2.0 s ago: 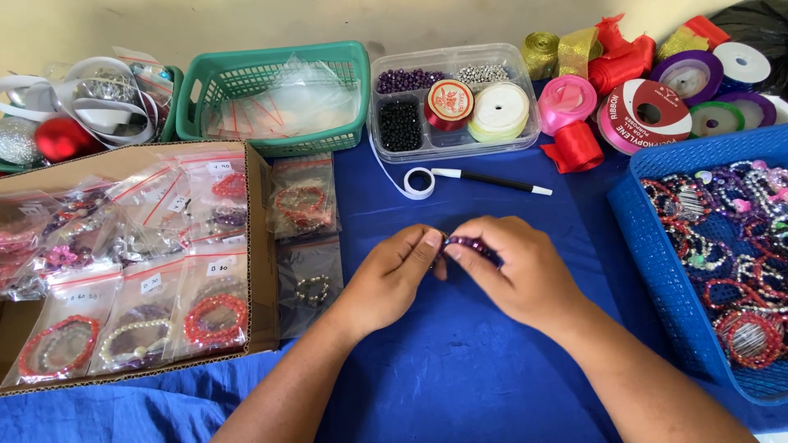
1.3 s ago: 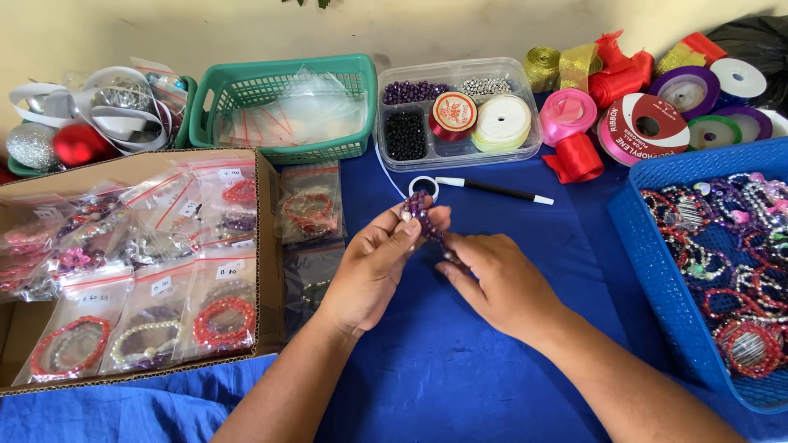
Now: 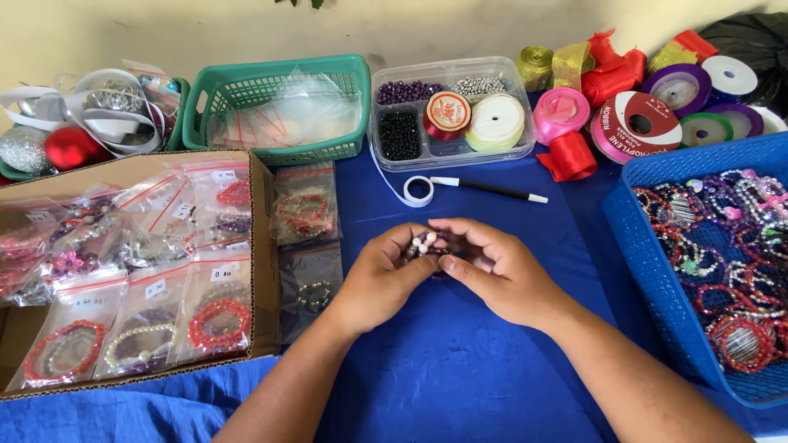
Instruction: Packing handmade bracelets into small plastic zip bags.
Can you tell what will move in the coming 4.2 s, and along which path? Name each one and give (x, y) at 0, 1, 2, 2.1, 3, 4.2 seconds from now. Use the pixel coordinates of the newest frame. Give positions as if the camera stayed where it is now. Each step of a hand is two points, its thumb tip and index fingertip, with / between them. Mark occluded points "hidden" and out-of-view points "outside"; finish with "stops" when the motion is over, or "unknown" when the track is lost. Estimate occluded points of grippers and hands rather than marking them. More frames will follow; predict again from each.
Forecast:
purple and white beaded bracelet: (431, 249) (447, 259) (443, 255) (443, 257) (452, 265) (454, 262)
left hand: (437, 258)/(443, 246) (423, 247)/(423, 230) (416, 256)/(407, 225) (421, 260)/(410, 225) (409, 221)/(400, 216) (271, 113)/(263, 110)
right hand: (446, 264)/(432, 228) (453, 258)/(450, 231) (436, 255)/(449, 252) (448, 242)/(461, 240) (439, 290)/(436, 246) (444, 283)/(441, 243)

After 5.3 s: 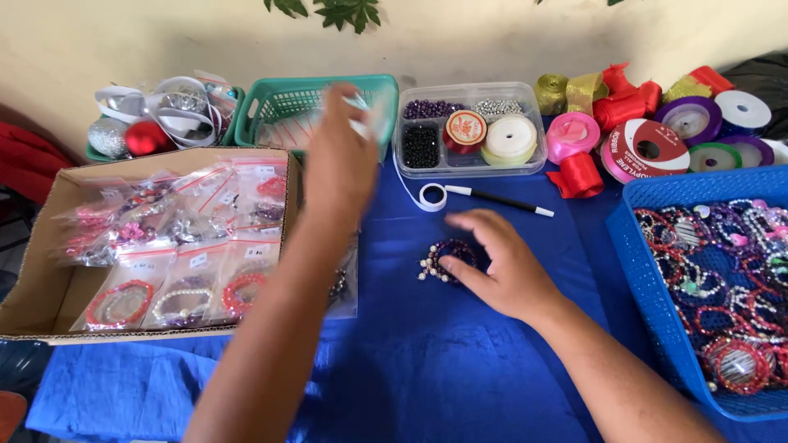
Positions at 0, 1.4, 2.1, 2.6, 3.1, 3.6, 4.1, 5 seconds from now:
small clear zip bag: (367, 117) (447, 240) (429, 232) (420, 216) (439, 213) (453, 206) (460, 206) (439, 241)
left hand: (366, 134)/(354, 98) (424, 251)/(440, 196) (402, 238)/(419, 202) (453, 263)/(438, 247) (438, 250)/(444, 245) (444, 256)/(444, 245) (443, 258)/(445, 241) (441, 276)/(427, 203)
right hand: (444, 266)/(448, 224) (448, 264)/(453, 238) (449, 248)/(449, 242) (452, 260)/(453, 248) (446, 261)/(452, 251) (451, 257)/(448, 243) (450, 257)/(447, 243) (461, 258)/(455, 243)

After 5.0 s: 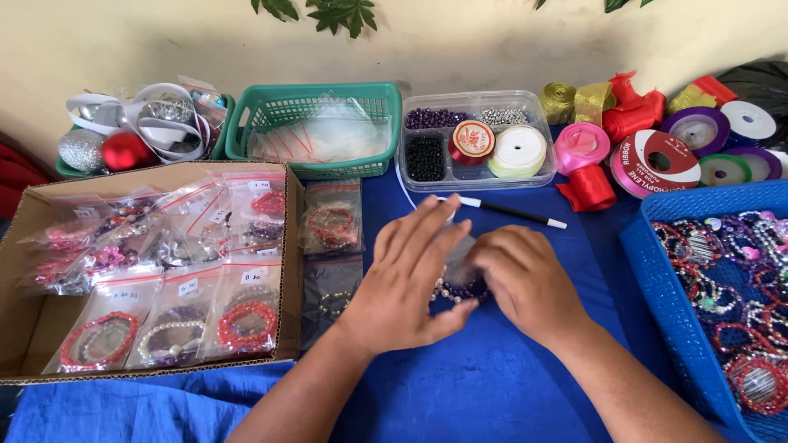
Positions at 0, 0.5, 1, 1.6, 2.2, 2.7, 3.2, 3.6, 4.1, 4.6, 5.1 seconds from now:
purple and white beaded bracelet: (461, 288) (461, 288) (454, 279) (469, 276) (475, 276) (477, 269) (477, 272) (477, 272) (467, 280) (457, 281) (444, 285)
small clear zip bag: (459, 256) (441, 284) (420, 258) (421, 278) (428, 281) stops
left hand: (468, 296)/(456, 219) (468, 334)/(464, 232) (449, 285)/(408, 201) (435, 314)/(423, 236) (438, 314)/(447, 250) (437, 317)/(443, 261) (442, 321)/(428, 248) (440, 316)/(430, 250) (442, 313)/(431, 246) (442, 318)/(438, 247) (443, 319)/(441, 247)
right hand: (483, 274)/(478, 258) (465, 284)/(460, 264) (436, 313)/(437, 283) (453, 302)/(447, 268) (475, 315)/(486, 296) (462, 288)/(468, 278) (467, 291)/(473, 241) (467, 292)/(476, 249) (465, 303)/(461, 259) (468, 306)/(452, 250) (467, 294)/(462, 252)

